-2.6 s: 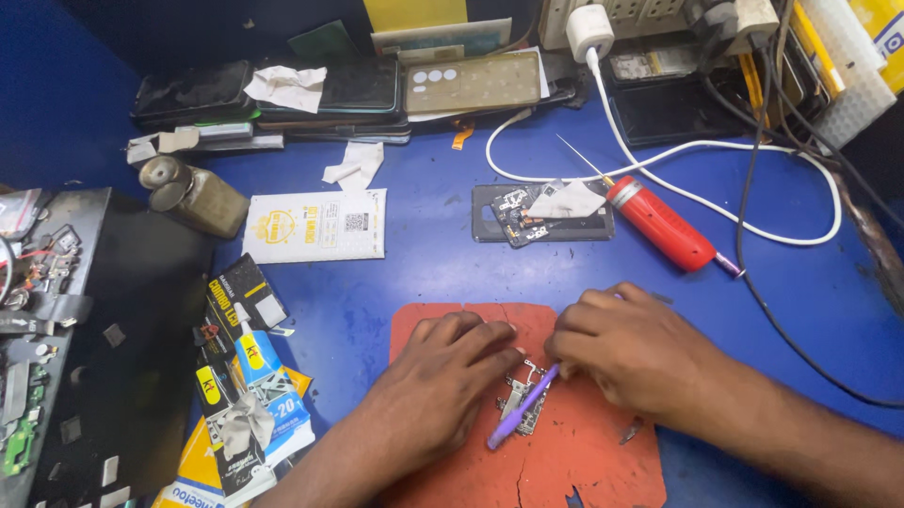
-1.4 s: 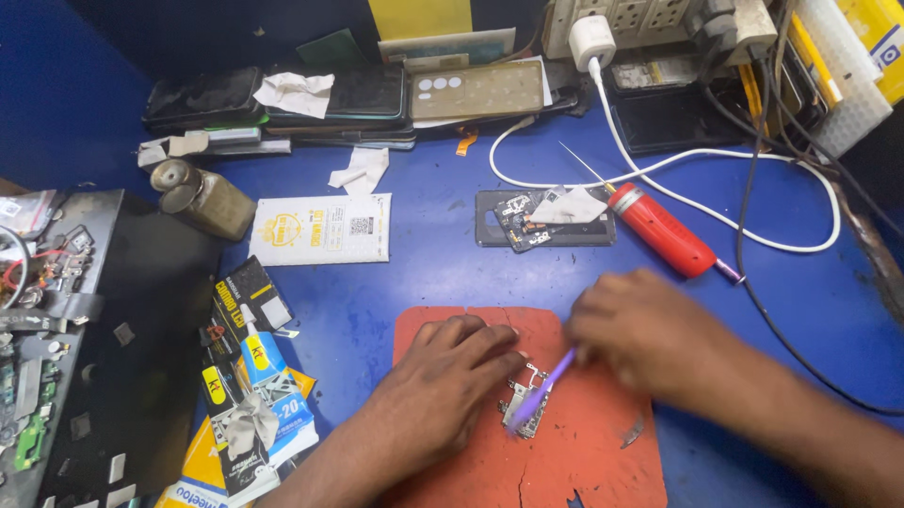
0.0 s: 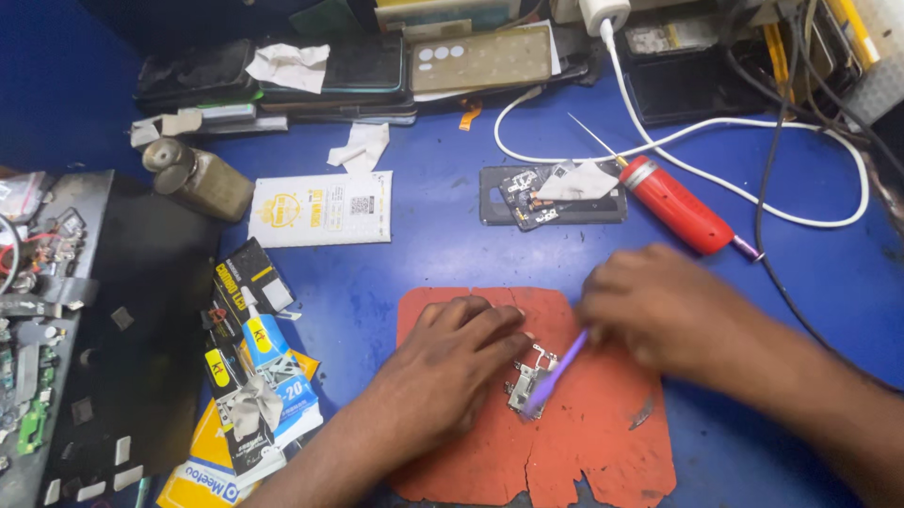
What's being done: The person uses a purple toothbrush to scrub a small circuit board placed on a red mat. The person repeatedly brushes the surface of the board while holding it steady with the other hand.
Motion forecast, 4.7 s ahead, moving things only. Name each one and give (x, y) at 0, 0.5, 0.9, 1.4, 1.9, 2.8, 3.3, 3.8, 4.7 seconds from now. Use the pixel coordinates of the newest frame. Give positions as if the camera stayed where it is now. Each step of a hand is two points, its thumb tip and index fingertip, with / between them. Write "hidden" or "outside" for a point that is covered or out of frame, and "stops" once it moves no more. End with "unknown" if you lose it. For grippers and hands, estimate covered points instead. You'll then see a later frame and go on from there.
purple toothbrush: (561, 367) (554, 371) (554, 383) (569, 351) (571, 358) (544, 387) (563, 337) (551, 374) (547, 384)
right hand: (626, 341)/(584, 327) (618, 334)/(580, 323) (626, 344)/(588, 337) (629, 327)/(584, 311) (621, 330)/(586, 318) (602, 341)/(580, 336) (623, 317)/(583, 308) (616, 339)/(580, 325) (607, 336)/(583, 333)

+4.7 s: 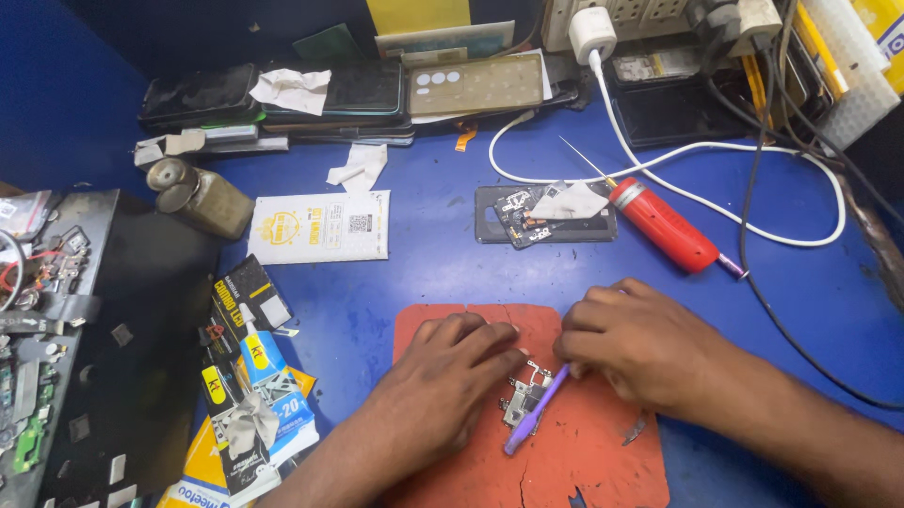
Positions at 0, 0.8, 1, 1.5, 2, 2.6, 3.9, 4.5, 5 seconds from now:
purple toothbrush: (544, 402) (566, 347) (552, 391) (561, 357) (567, 374) (566, 383) (555, 390) (551, 398) (566, 356)
right hand: (601, 354)/(578, 351) (621, 325)/(588, 317) (612, 354)/(582, 342) (616, 336)/(575, 323) (619, 350)/(583, 334) (631, 354)/(592, 341) (615, 357)/(586, 344) (608, 350)/(594, 347) (603, 337)/(593, 330)

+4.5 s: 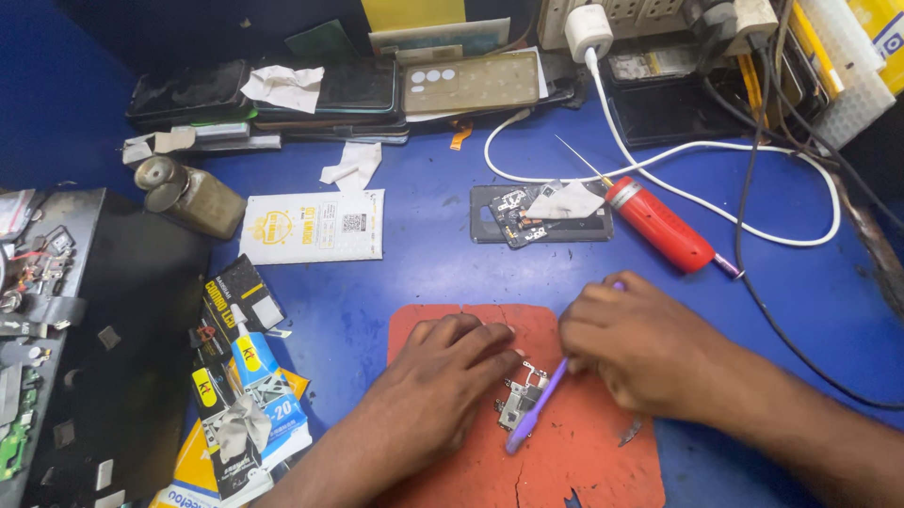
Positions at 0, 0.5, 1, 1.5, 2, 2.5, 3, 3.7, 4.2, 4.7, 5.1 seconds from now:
purple toothbrush: (544, 398) (559, 356) (544, 397) (562, 348) (546, 394) (561, 349) (541, 398) (551, 370) (543, 378) (556, 351) (554, 354)
right hand: (602, 350)/(587, 346) (597, 336)/(587, 330) (601, 348)/(587, 350) (591, 328)/(594, 320) (607, 347)/(584, 344) (602, 329)/(586, 323) (603, 350)/(589, 351) (606, 348)/(577, 336) (616, 346)/(585, 336) (599, 332)/(584, 328) (606, 330)/(582, 326)

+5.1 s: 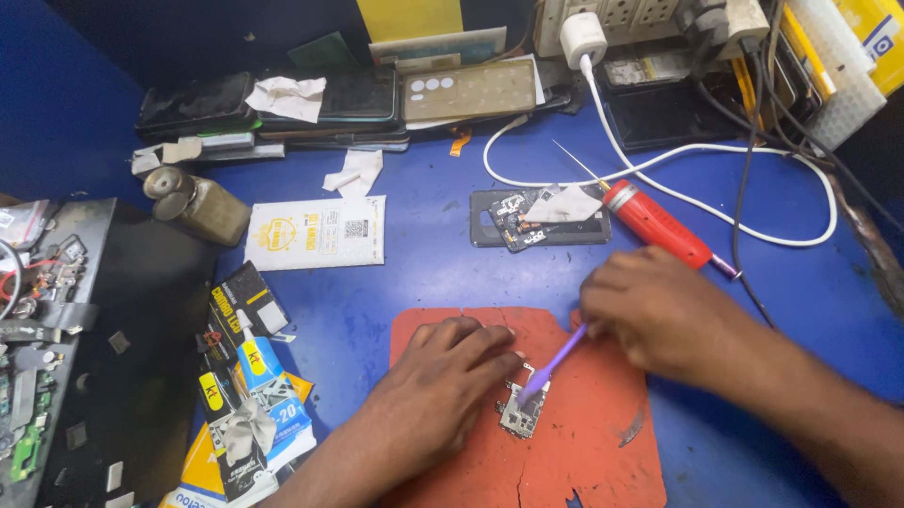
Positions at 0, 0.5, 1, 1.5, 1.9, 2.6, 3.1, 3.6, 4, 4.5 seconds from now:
purple toothbrush: (558, 358) (552, 388) (553, 372) (562, 365) (557, 356) (547, 367) (555, 363) (539, 391) (542, 394) (548, 366)
right hand: (609, 335)/(585, 331) (616, 355)/(589, 350) (614, 342)/(585, 333) (610, 338)/(583, 330) (603, 334)/(583, 330) (614, 344)/(587, 336) (608, 350)/(577, 338) (600, 351)/(585, 348) (600, 356)/(587, 353) (609, 351)/(582, 342)

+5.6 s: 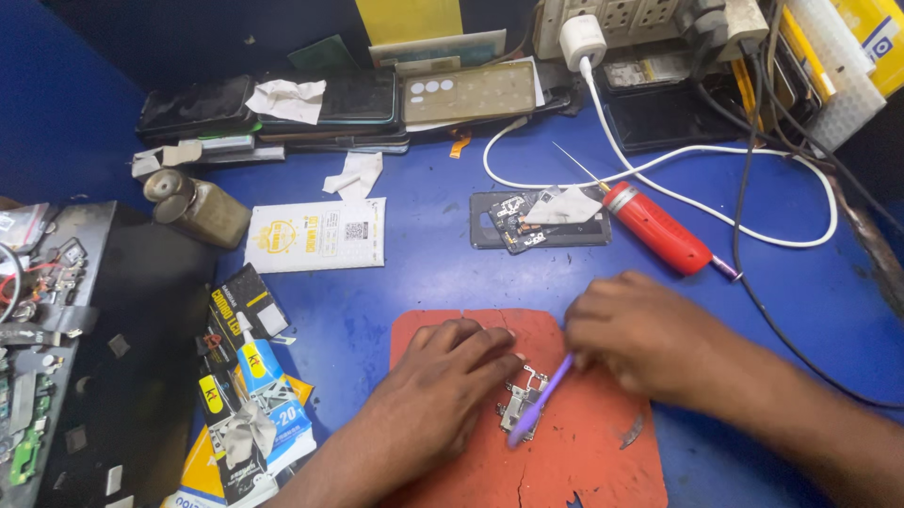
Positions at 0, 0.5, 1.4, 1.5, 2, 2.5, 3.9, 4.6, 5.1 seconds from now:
purple toothbrush: (548, 392) (547, 376) (558, 354) (545, 390) (561, 353) (541, 399) (551, 370) (557, 349) (539, 401)
right hand: (608, 358)/(590, 356) (616, 354)/(585, 345) (601, 336)/(587, 328) (608, 352)/(586, 345) (599, 338)/(587, 332) (608, 349)/(585, 350) (613, 352)/(582, 340) (597, 333)/(592, 323) (601, 355)/(586, 357)

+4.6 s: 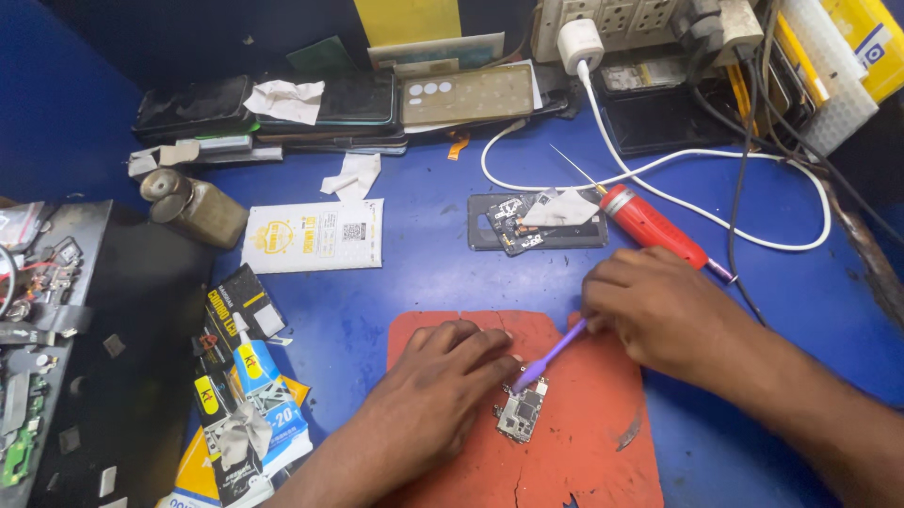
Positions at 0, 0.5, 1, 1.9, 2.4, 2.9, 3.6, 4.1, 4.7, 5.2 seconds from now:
purple toothbrush: (555, 351) (537, 403) (548, 366) (545, 358) (542, 382) (538, 386) (542, 411) (561, 363) (564, 371) (551, 407)
right hand: (594, 335)/(590, 325) (599, 358)/(583, 360) (608, 344)/(581, 341) (599, 339)/(583, 337) (602, 362)/(579, 357) (612, 362)/(581, 354) (606, 362)/(581, 362) (596, 340)/(581, 335) (610, 345)/(599, 344) (612, 362)/(587, 359)

